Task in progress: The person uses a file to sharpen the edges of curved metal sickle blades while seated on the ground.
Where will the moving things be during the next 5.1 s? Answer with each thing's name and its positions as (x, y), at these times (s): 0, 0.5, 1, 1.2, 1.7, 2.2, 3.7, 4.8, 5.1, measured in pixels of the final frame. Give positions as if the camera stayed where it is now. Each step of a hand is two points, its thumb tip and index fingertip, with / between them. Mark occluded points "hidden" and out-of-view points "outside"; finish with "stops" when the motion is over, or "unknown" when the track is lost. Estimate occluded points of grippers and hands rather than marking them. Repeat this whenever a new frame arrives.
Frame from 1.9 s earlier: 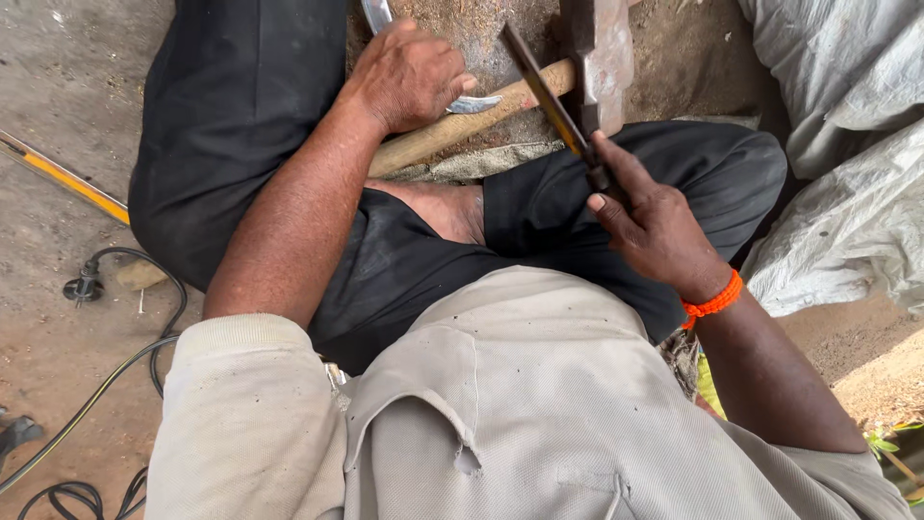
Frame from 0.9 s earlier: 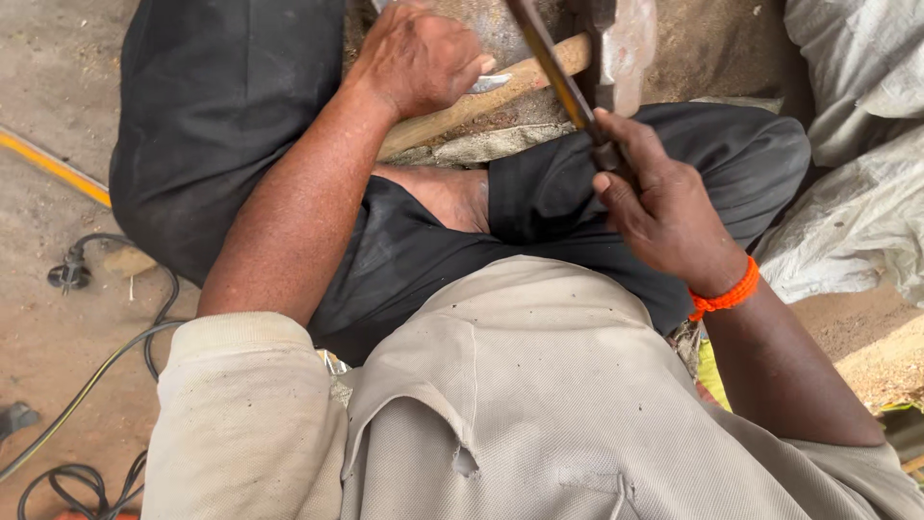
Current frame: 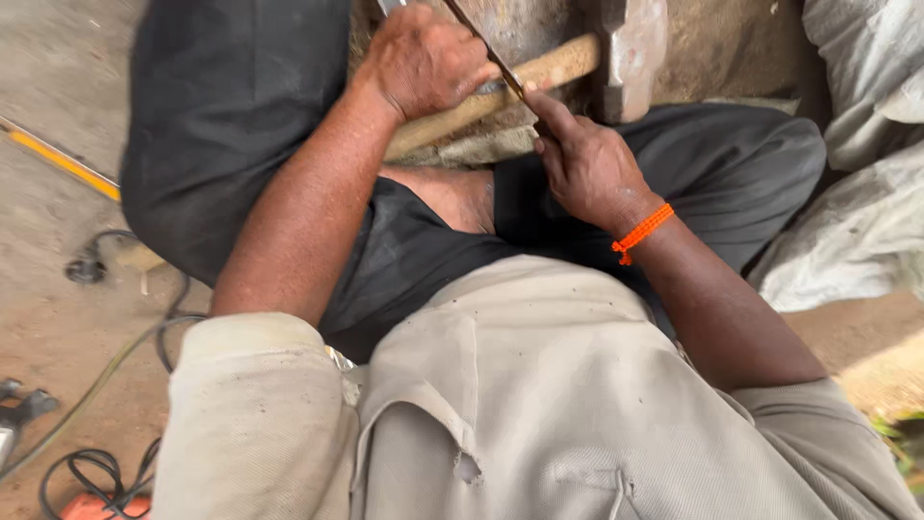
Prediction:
metal hand file with yellow marking: (508, 78) (491, 88) (531, 136) (494, 82) (493, 79) (550, 143) (528, 106) (491, 72) (531, 120)
curved sickle with yellow handle: (393, 7) (378, 16) (370, 6) (469, 80) (381, 13) (482, 82) outside (381, 2) (477, 78)
left hand: (491, 65)/(465, 61) (484, 78)/(452, 75) (476, 68)/(447, 61) (480, 65)/(451, 59) (480, 70)/(450, 69) (489, 69)/(459, 62) stops
right hand: (554, 156)/(548, 100) (534, 160)/(526, 104) (556, 199)/(550, 137) (536, 161)/(529, 102) (525, 139)/(518, 74) (580, 214)/(575, 151) (559, 177)/(552, 115) (532, 149)/(524, 87) (559, 187)/(553, 123)

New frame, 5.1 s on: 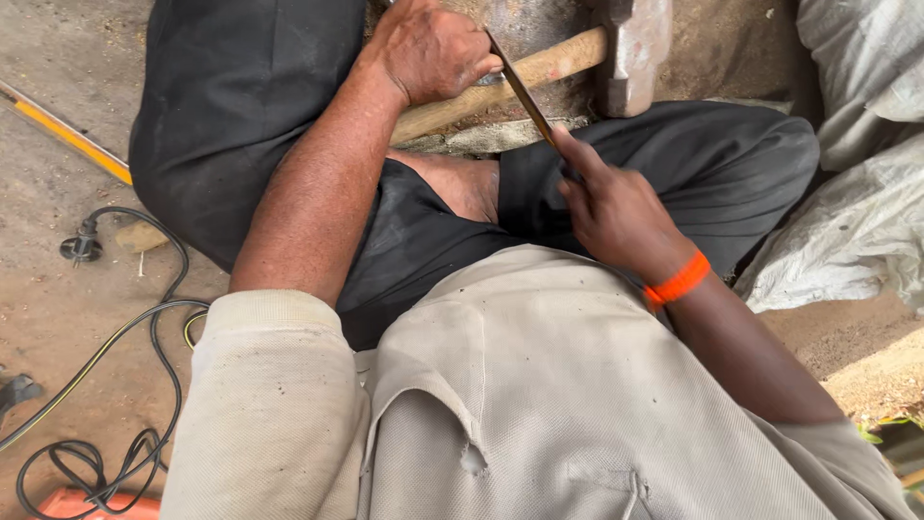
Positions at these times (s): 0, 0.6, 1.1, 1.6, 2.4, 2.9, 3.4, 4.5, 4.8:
metal hand file with yellow marking: (540, 120) (509, 74) (514, 85) (550, 126) (551, 65) (499, 92) (497, 46) (492, 62) (493, 58)
curved sickle with yellow handle: (488, 78) (396, 7) outside (387, 4) outside outside outside outside outside
left hand: (501, 60)/(468, 57) (501, 62)/(474, 56) (496, 66)/(464, 58) (496, 64)/(466, 59) (488, 64)/(456, 61) outside unknown
right hand: (565, 187)/(561, 124) (551, 154)/(546, 95) (546, 158)/(542, 96) (583, 195)/(576, 131) (571, 141)/(580, 74) (517, 126)/(505, 119) (509, 87)/(496, 73) (498, 100)/(488, 82) (498, 99)/(489, 81)

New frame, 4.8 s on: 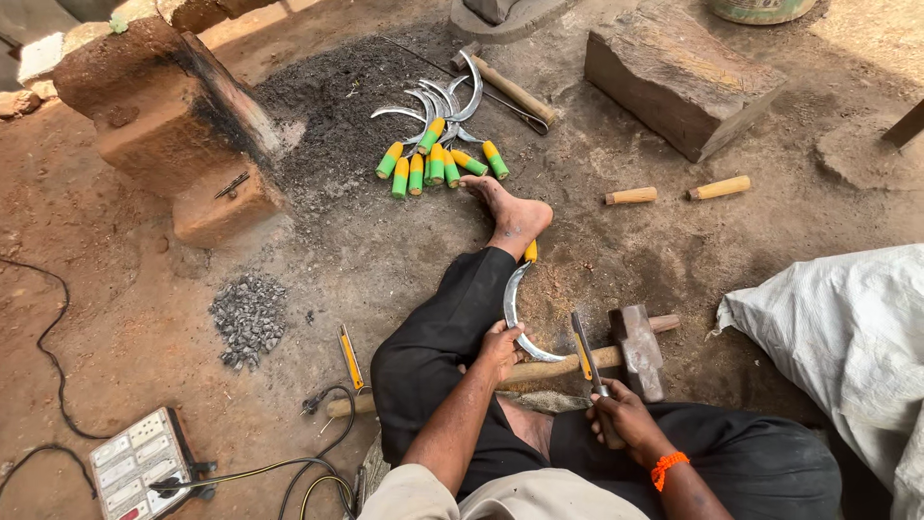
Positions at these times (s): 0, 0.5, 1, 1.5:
left hand: (523, 323)/(524, 320) (524, 322)/(526, 321) (522, 322)/(522, 321) (435, 274)/(368, 221)

